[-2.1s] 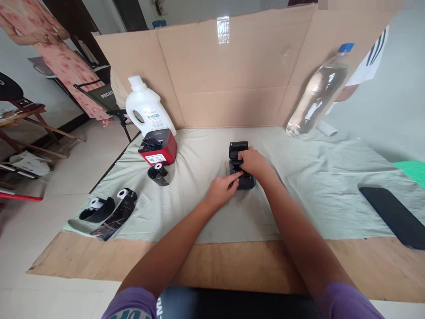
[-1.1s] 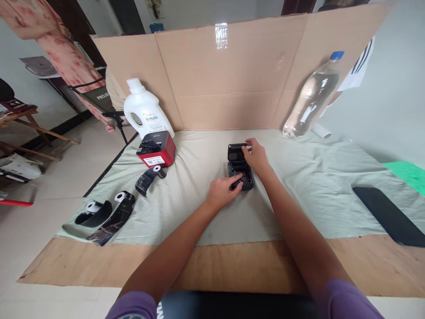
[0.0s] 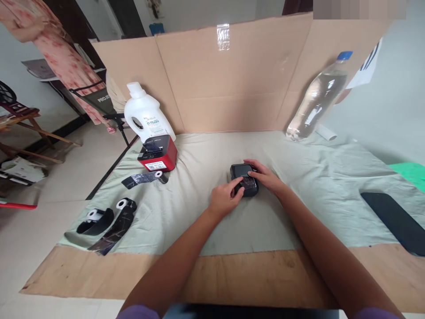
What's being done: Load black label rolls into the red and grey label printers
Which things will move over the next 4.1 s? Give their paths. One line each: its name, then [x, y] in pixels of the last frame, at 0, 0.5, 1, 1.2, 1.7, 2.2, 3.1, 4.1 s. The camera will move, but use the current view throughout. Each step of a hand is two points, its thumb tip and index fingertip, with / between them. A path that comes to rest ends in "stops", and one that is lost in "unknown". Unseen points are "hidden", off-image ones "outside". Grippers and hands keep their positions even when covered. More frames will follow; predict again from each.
grey label printer: [244, 180] [247, 178] [300, 152] stops
red label printer: [158, 153] [158, 153] [158, 153] [158, 153] [148, 155] [163, 150] [235, 170] [234, 170]
left hand: [242, 188]/[241, 177] [247, 195]/[247, 176] [301, 166]/[301, 150] [303, 165]/[303, 150] [179, 146]/[174, 135] [144, 152]/[150, 156] [228, 186]/[216, 165] [217, 176]/[220, 178]
right hand: [248, 172]/[243, 162] [262, 167]/[249, 163] [325, 139]/[308, 140] [325, 142]/[309, 143] [273, 149]/[270, 139] unknown

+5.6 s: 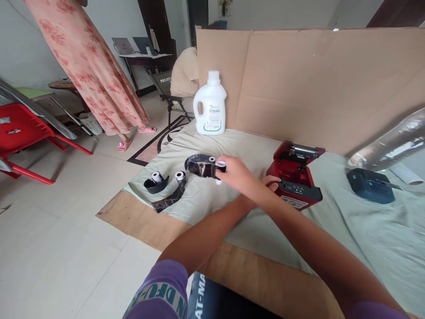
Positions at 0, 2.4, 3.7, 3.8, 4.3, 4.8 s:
black label roll: hidden [297, 171] [299, 191] [298, 191] [300, 198] [301, 199]
left hand: [277, 185]/[281, 181] [279, 195]/[279, 183] [283, 193]/[296, 194] [283, 193]/[296, 194] [285, 197]/[300, 199] [282, 194]/[286, 175]
right hand: [219, 169]/[216, 166] [309, 162]/[300, 154] unknown

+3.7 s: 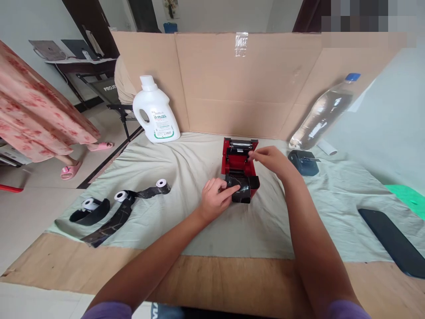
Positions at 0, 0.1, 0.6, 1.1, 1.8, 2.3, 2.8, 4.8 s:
red label printer: [239, 172] [239, 172] [239, 174] [239, 175] [239, 174] [239, 174] [230, 170] [165, 146]
left hand: [226, 188]/[238, 186] [226, 188]/[238, 186] [229, 192]/[240, 191] [229, 188]/[228, 170] [229, 190]/[228, 171] [229, 190]/[226, 171] [222, 187]/[217, 158] [255, 235]/[259, 213]

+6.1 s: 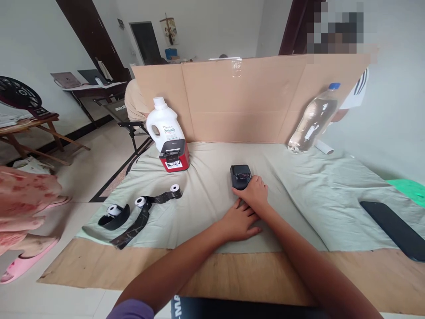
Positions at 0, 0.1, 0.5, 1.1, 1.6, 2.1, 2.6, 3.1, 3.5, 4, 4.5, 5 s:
black label roll: hidden hidden hidden hidden hidden [241, 176] [242, 174] [241, 165] [204, 174] [205, 179] stops
left hand: [262, 231]/[263, 216] [262, 232]/[263, 217] [232, 180]/[234, 181] [232, 177]/[231, 179] [231, 178]/[233, 179] [234, 164]/[234, 169] [241, 176]/[241, 173] [240, 168]/[239, 163] [208, 177]/[202, 168] [205, 184]/[197, 170] [135, 198]/[130, 193] [120, 209]/[113, 207]

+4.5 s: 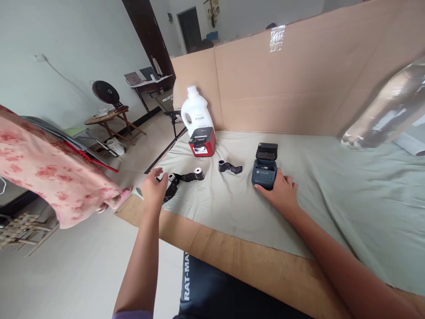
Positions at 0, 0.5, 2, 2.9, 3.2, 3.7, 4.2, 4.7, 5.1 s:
black label roll: [197, 175] [197, 175] [213, 173] [223, 181] [251, 175] [268, 164] [265, 166] [264, 169] [263, 170]
left hand: [166, 173]/[164, 170] [157, 180]/[153, 178] [218, 174]/[218, 171] [223, 182]/[224, 175] [253, 165]/[256, 164] [273, 180]/[259, 166] [268, 182]/[259, 169] [268, 185]/[262, 169] [268, 185]/[263, 170]
right hand: [258, 184]/[275, 170] [258, 185]/[275, 170] [258, 184]/[274, 171] [258, 185]/[274, 170] [265, 170]/[262, 166] [275, 158]/[270, 154] [271, 162]/[266, 159] [270, 166]/[266, 162] [269, 165]/[263, 163]

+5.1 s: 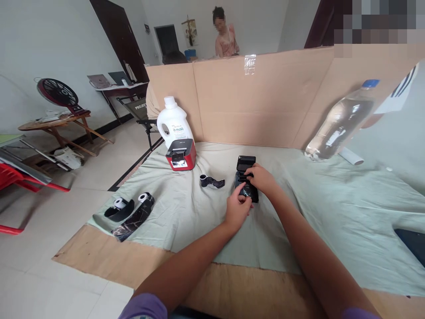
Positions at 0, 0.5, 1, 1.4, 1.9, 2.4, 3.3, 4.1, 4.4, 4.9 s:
black label roll: [245, 183] [245, 183] [246, 189] [247, 191] [247, 192] [248, 192] [248, 192] [248, 196] stops
left hand: [251, 199]/[245, 183] [249, 199]/[251, 197] [247, 203]/[250, 203] [248, 203]/[251, 205] [247, 204]/[251, 205] [247, 203]/[251, 203] [247, 202]/[250, 203] [236, 186]/[238, 176] [238, 180]/[237, 174] [241, 178]/[236, 174]
right hand: [250, 177]/[244, 175] [253, 164]/[255, 154] [254, 176]/[250, 172] [250, 179]/[246, 174] [247, 180]/[246, 170] [247, 181]/[245, 171] [245, 179]/[247, 168] [249, 179]/[248, 170] [250, 181]/[248, 170] [252, 180]/[249, 169]

